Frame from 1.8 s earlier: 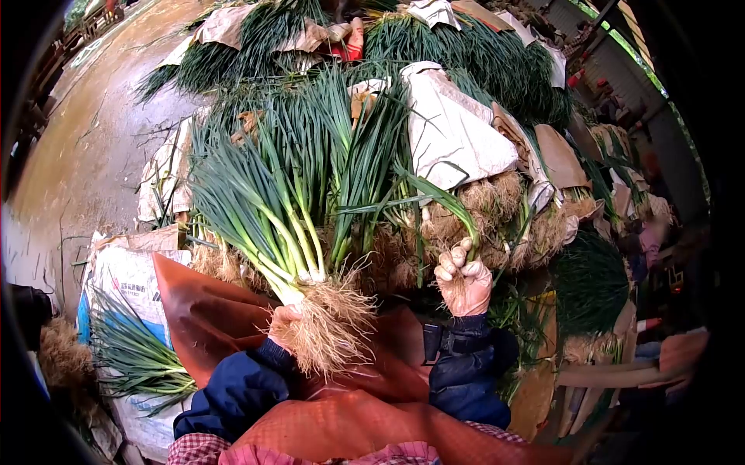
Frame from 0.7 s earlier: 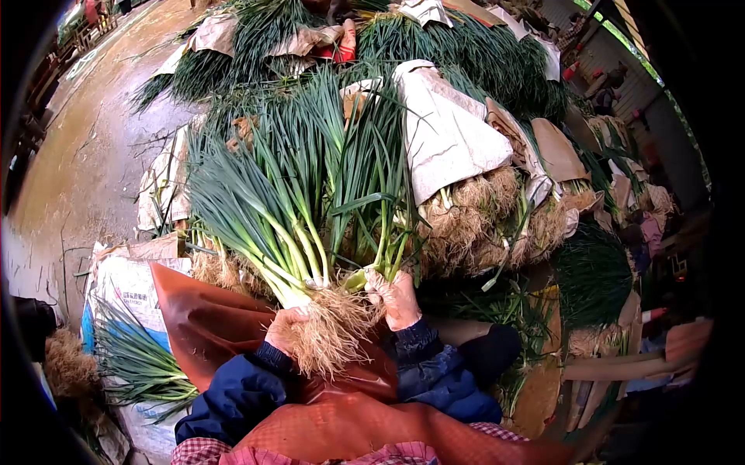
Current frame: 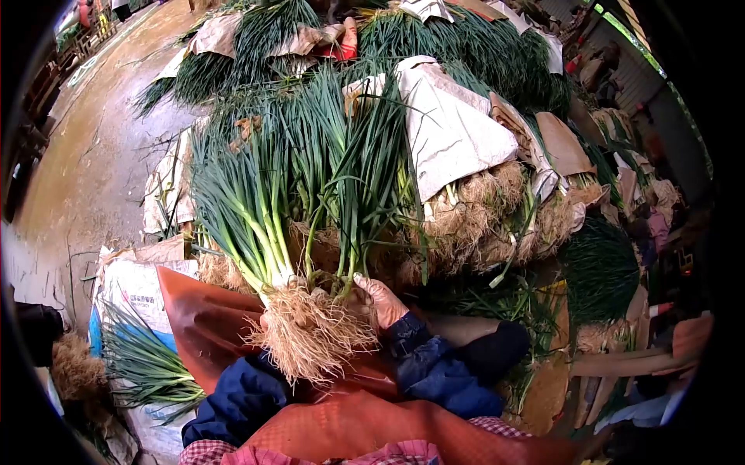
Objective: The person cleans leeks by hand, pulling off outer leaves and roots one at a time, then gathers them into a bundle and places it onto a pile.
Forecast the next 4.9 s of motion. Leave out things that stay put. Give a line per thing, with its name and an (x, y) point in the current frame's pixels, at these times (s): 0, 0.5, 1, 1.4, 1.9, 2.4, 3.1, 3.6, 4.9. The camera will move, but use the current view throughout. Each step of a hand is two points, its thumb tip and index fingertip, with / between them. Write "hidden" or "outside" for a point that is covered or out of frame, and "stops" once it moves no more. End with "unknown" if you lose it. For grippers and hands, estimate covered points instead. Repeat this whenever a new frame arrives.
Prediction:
large bundle of leeks: (263, 232) (288, 234) (282, 233) (283, 234) (286, 228) (264, 229) (283, 228) (276, 222) (268, 237)
handful of loose leek leaves: (359, 238) (367, 210) (372, 201) (377, 229) (375, 232) (382, 232) (396, 260) (359, 234) (356, 237)
left hand: (284, 301)/(310, 291) (304, 318)/(329, 307) (310, 316)/(327, 307) (312, 313)/(328, 303) (287, 313)/(314, 292) (279, 306)/(306, 294) (290, 315)/(318, 296) (283, 309)/(307, 290) (262, 322)/(282, 303)
right hand: (364, 274)/(357, 277) (342, 246)/(340, 245) (354, 234)/(357, 237) (367, 263)/(356, 269) (348, 269)/(345, 265) (367, 256)/(365, 257) (392, 293)/(386, 289) (326, 268)/(322, 265) (338, 268)/(329, 269)

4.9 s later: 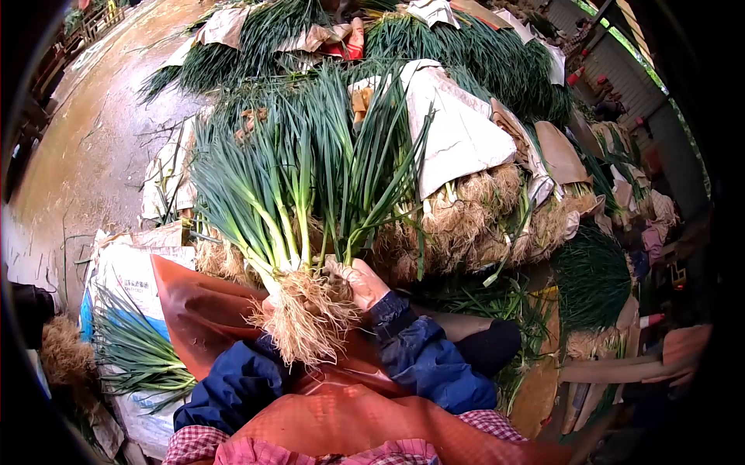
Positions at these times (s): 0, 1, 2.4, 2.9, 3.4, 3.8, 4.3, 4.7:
large bundle of leeks: (274, 221) (284, 217) (291, 216) (299, 218) (306, 220) (330, 211) (328, 199) (315, 203)
handful of loose leek leaves: (359, 227) (367, 222) (378, 230) hidden hidden hidden hidden hidden
left hand: (262, 304)/(283, 287) (299, 300)/(318, 290) (306, 304)/(327, 292) unknown
right hand: (339, 255)/(330, 257) (352, 252)/(349, 244) (360, 270)/(367, 274) (540, 329)/(554, 318) (376, 260)/(370, 267) (374, 257)/(373, 264) (362, 249)/(362, 255) (367, 277)/(364, 279)

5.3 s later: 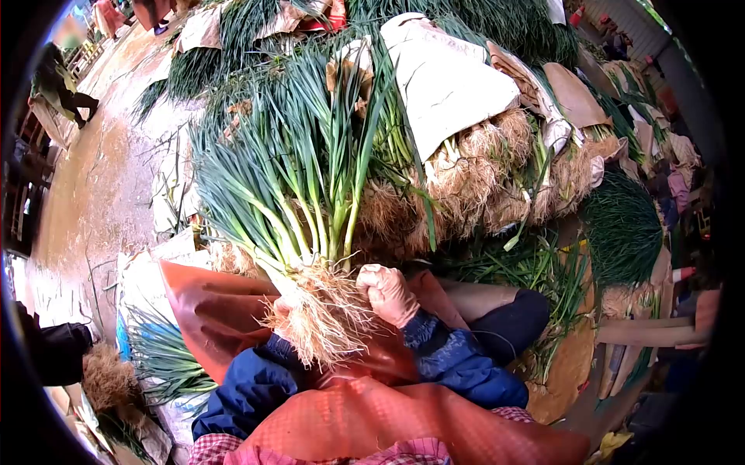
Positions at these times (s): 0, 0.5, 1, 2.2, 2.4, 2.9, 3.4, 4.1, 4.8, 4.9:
large bundle of leeks: (297, 209) (294, 211) (289, 211) (278, 212) (276, 210) (279, 212) (260, 217) (248, 220) (269, 206) (268, 209)
left hand: (298, 295)/(315, 289) (299, 296)/(315, 293) (301, 293)/(313, 289) (298, 294)/(314, 284) (295, 293)/(313, 282) (298, 295)/(317, 282) (293, 301)/(315, 285) (282, 307)/(308, 285) (292, 292)/(313, 278) (294, 290)/(314, 277)
right hand: (365, 275)/(358, 278) (344, 235)/(345, 234) (352, 254)/(345, 240) (383, 287)/(390, 258) (329, 241)/(332, 237) (356, 248)/(352, 246) (394, 200)/(402, 213) (321, 252)/(337, 254) (415, 240)/(418, 234) (453, 254)/(453, 254)

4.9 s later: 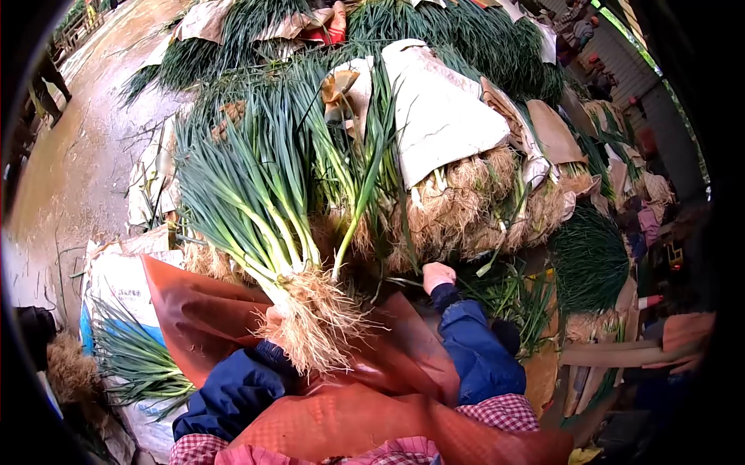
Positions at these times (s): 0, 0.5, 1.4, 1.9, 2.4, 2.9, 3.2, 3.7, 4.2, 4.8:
large bundle of leeks: (265, 219) (230, 228) (245, 233) (282, 237) (276, 239) (251, 264) (221, 308) (259, 314) (249, 336) (221, 385)
left hand: (286, 302)/(305, 290) (240, 295)/(260, 284) (236, 315)/(251, 304) (250, 314)/(264, 305) (235, 325)/(247, 317) (202, 363)/(212, 352) (207, 448)/(210, 439) (203, 459)/(205, 451) (189, 451)/(183, 434) (107, 435)/(87, 414)
right hand: (430, 276)/(430, 276) (316, 277)/(314, 257) (298, 327)/(270, 309) (339, 322)/(336, 300) (345, 347)/(343, 328) (303, 305)/(282, 289) (289, 214)/(285, 212) (400, 293)/(395, 286) (489, 231)/(496, 214) (383, 321)/(366, 301)

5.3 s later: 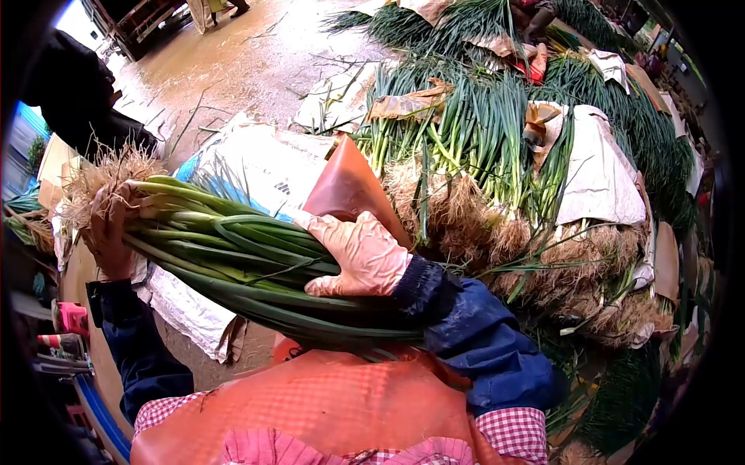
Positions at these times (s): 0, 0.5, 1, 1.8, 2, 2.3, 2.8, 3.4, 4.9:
large bundle of leeks: (244, 253) (287, 251) (264, 249) (330, 267) (335, 271) (331, 272) (337, 276) (330, 273) (336, 270)
left hand: (123, 216)/(118, 189) (171, 200)/(174, 162) (168, 212)/(172, 173) (175, 212)/(179, 182) (177, 214)/(183, 187) (179, 214)/(182, 185) (182, 212)/(185, 184) (175, 213)/(176, 187) (178, 217)/(185, 185)
right hand: (332, 279)/(326, 225) (470, 254)/(461, 238) (305, 258)/(307, 250) (570, 288)/(572, 266) (547, 261)/(542, 243) (471, 250)/(465, 211) (544, 242)/(551, 230) (524, 249)/(520, 247) (526, 244)/(523, 241)

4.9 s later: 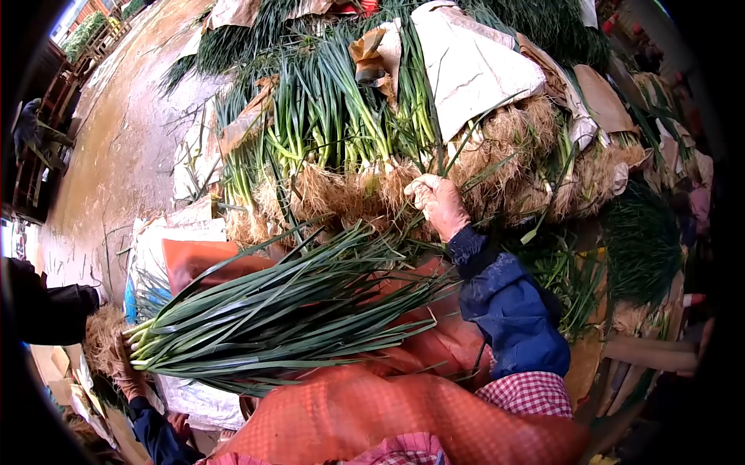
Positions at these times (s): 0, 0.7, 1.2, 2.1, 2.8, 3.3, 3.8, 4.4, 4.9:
left hand: (131, 358)/(116, 333) (134, 364)/(119, 335) (130, 356)/(116, 334) (129, 357)/(117, 334) (133, 360)/(116, 337) (135, 362)/(118, 339) (137, 366)/(121, 346) stops
right hand: (406, 195)/(401, 196) (404, 213)/(404, 213) (412, 221)/(409, 221) (415, 232)/(409, 226) (344, 273)/(347, 265) (373, 268)/(373, 266) (437, 257)/(432, 248) (479, 210)/(480, 210) (370, 228)/(374, 226)

